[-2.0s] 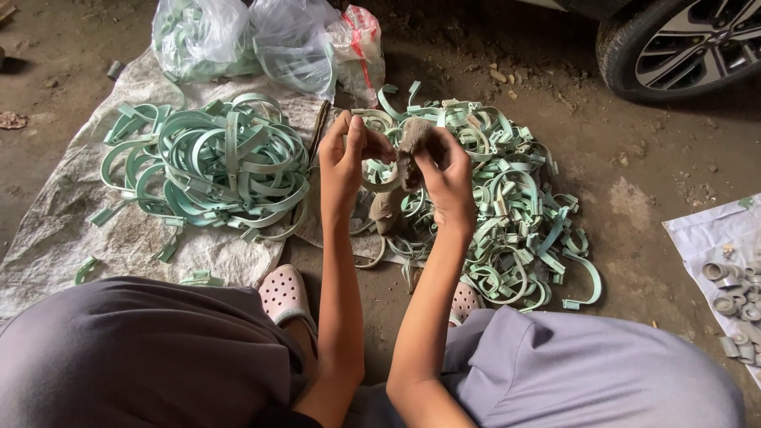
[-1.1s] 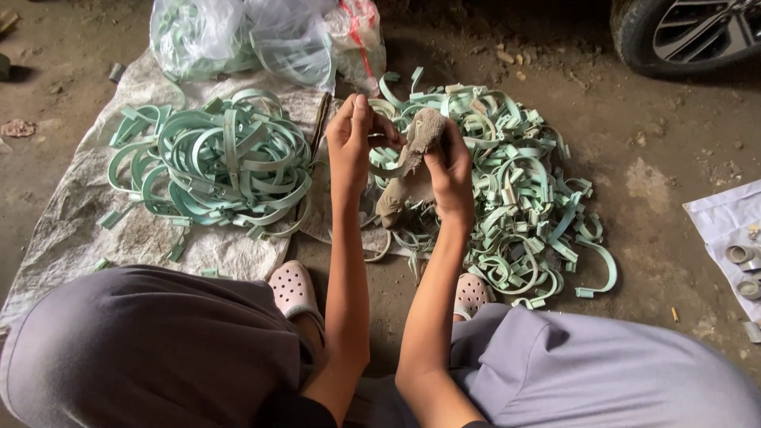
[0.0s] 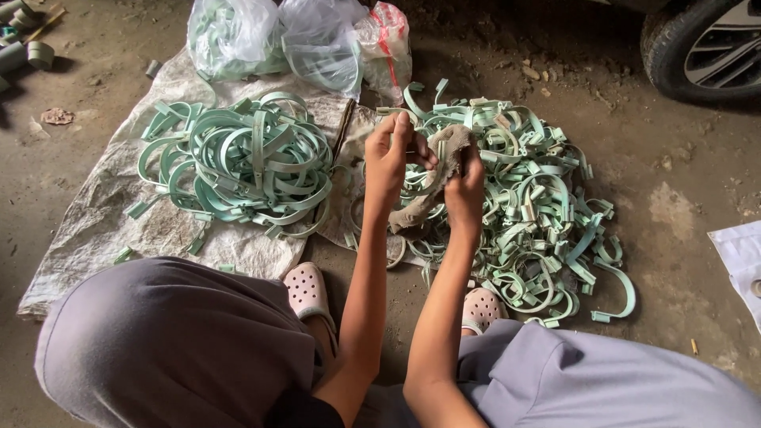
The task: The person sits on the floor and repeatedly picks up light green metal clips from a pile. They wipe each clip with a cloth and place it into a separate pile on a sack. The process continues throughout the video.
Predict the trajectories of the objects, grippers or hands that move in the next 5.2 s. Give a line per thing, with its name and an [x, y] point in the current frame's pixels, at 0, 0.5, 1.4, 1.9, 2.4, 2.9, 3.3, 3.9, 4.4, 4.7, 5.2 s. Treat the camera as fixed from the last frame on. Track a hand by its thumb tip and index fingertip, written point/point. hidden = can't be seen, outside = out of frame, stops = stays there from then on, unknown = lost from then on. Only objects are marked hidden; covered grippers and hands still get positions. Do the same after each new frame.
light green curved clip: [416, 184] [415, 186] [413, 167] [419, 158] [417, 171] [418, 171] [416, 141] [385, 138] [445, 130] [467, 129] [434, 135]
gray-brown wiping cloth: [440, 164] [438, 165] [435, 153] [434, 162] [439, 156] [475, 171] [463, 149] [404, 129] [454, 141] [481, 128] [448, 126]
left hand: [401, 114]/[409, 143] [401, 116]/[409, 144] [396, 116]/[404, 144] [393, 114]/[403, 141] [403, 118]/[407, 142] [382, 119]/[390, 139] [385, 128]/[385, 144] [353, 140]/[366, 149] [379, 123]/[397, 119] [452, 161]/[447, 146] [423, 135]/[427, 142]
right hand: [446, 163]/[445, 144] [440, 166]/[443, 140] [443, 145]/[446, 133] [453, 135]/[443, 142] [452, 150]/[455, 140] [521, 158]/[522, 135] [500, 139]/[495, 120] [394, 149]/[411, 115] [455, 127]/[482, 117] [485, 123]/[506, 117] [486, 132]/[501, 122]

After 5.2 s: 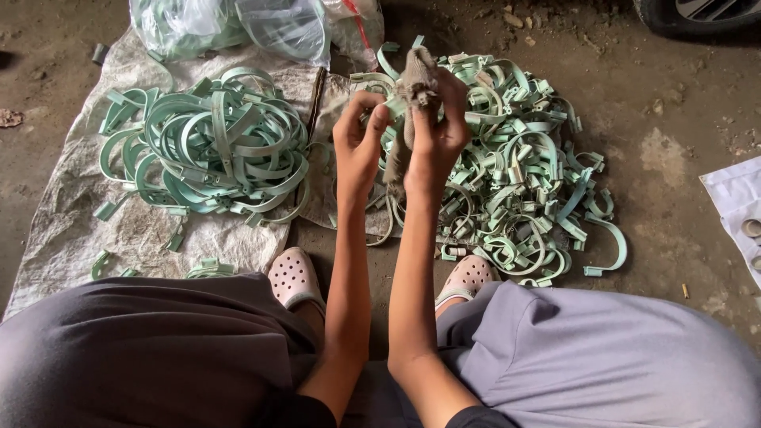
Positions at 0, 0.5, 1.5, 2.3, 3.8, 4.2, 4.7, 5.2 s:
light green curved clip: [398, 105] [420, 98] [393, 77] [367, 123] [468, 101] [404, 102] [401, 88] [377, 100]
gray-brown wiping cloth: [414, 93] [441, 111] [421, 116] [453, 122] [451, 119] [454, 128] [384, 119] [373, 138]
left hand: [384, 106]/[391, 113] [400, 107]/[407, 112] [405, 98]/[381, 74] [375, 112]/[376, 84] [416, 159]/[405, 67] [393, 134]/[371, 64] [391, 138]/[361, 62] [370, 139]/[347, 66]
right hand: [456, 96]/[472, 82] [459, 107]/[470, 92] [440, 109]/[448, 87] [473, 110]/[489, 82] [467, 117]/[479, 116] [465, 119]/[467, 105] [408, 117]/[392, 105] [378, 116]/[367, 110]

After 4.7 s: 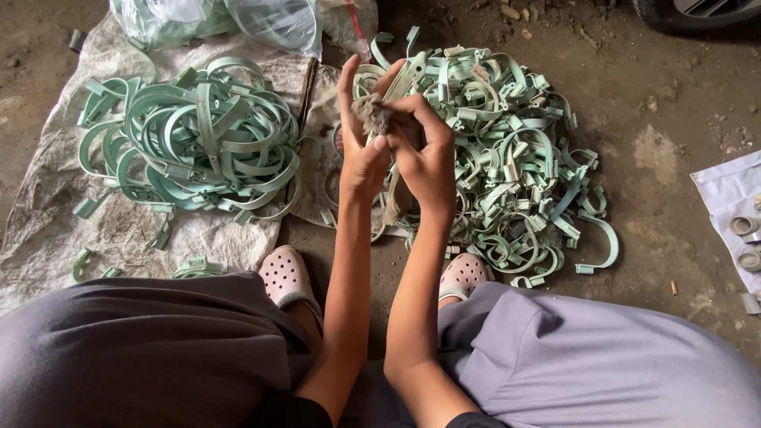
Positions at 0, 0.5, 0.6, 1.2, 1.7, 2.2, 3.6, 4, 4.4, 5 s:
light green curved clip: [398, 89] [372, 101] [368, 96] [417, 104] [422, 98] [422, 94] [389, 93] [398, 86] [370, 99] [369, 89]
gray-brown wiping cloth: [380, 122] [368, 141] [365, 142] [401, 95] [403, 130] [403, 113] [388, 152] [388, 151] [370, 90] [401, 71]
left hand: [388, 143]/[355, 60] [365, 143]/[340, 64] [362, 139]/[335, 61] [412, 136]/[377, 57] [420, 131]/[387, 52] [423, 130]/[397, 56] [391, 137]/[351, 56] [402, 120]/[363, 61] [395, 105]/[351, 65] [401, 99]/[339, 60]
right hand: [406, 121]/[389, 107] [374, 118]/[362, 111] [373, 114]/[363, 108] [384, 116]/[377, 115] [420, 138]/[409, 124] [411, 118]/[406, 105] [390, 130]/[376, 119] [390, 117]/[384, 99] [367, 101]/[372, 82] [406, 91]/[410, 80]

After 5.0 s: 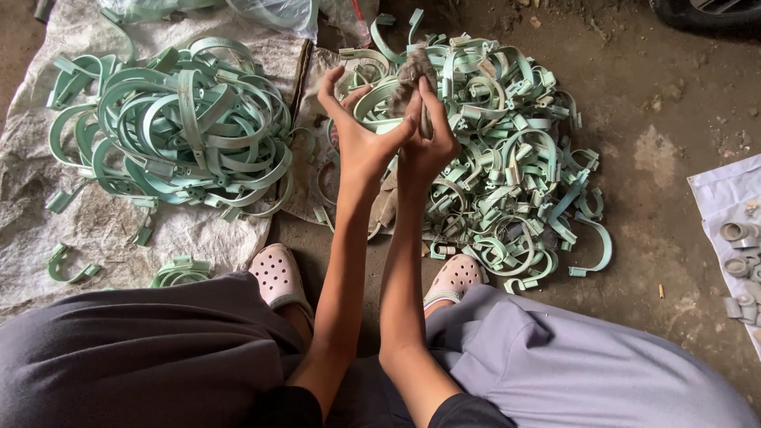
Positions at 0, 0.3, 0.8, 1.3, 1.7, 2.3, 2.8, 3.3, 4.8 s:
light green curved clip: [376, 102] [386, 110] [441, 109] [392, 91] [411, 100] [420, 175] [381, 191] [403, 109] [329, 72]
gray-brown wiping cloth: [411, 81] [407, 86] [411, 142] [477, 157] [445, 118] [438, 157] [381, 222] [407, 159] [347, 127]
left hand: [412, 118]/[343, 69] [420, 129]/[367, 71] [391, 97]/[376, 76] [371, 104]/[379, 91] [389, 97]/[404, 88] [370, 132]/[386, 122] [307, 159]/[317, 163] outside [245, 24]/[280, 21]
right hand: [415, 104]/[421, 91] [406, 114]/[411, 100] [422, 111]/[417, 103] [514, 132]/[515, 103] [469, 104]/[471, 90] [476, 149]/[470, 134] [427, 187]/[434, 169] [457, 71]/[464, 67] [334, 12]/[335, 26]

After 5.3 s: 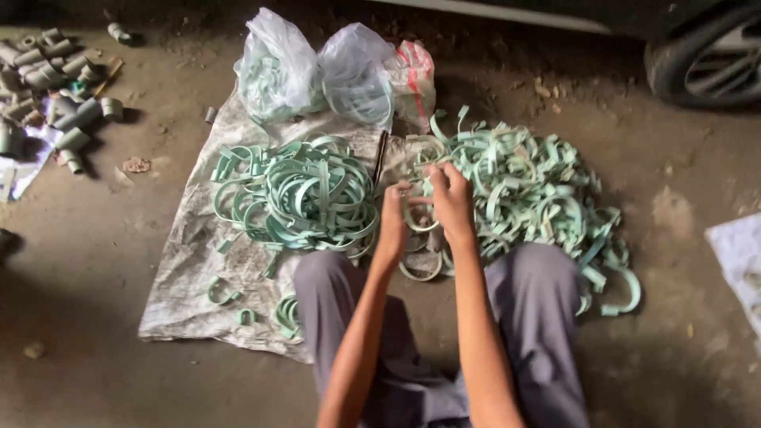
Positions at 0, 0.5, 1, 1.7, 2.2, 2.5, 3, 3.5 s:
light green curved clip: [417, 216] [437, 219] [442, 237] [452, 227] [449, 230] [452, 232] [464, 237] [464, 216]
gray-brown wiping cloth: [424, 232] [432, 259] [455, 250] [469, 241] [469, 231] [462, 229] [457, 230] [470, 214]
left hand: [394, 189]/[412, 184] [404, 189]/[420, 184] [433, 202]/[439, 199] [429, 208]/[438, 202] [427, 212]/[435, 206] [429, 211]/[441, 209] [440, 210]/[447, 207] [454, 217]/[454, 209]
right hand: [431, 166]/[424, 172] [460, 197]/[451, 200] [470, 208]/[462, 203] [497, 203]/[482, 206] [488, 215]/[486, 196] [477, 209]/[481, 192] [481, 202]/[459, 203] [500, 192]/[489, 190]

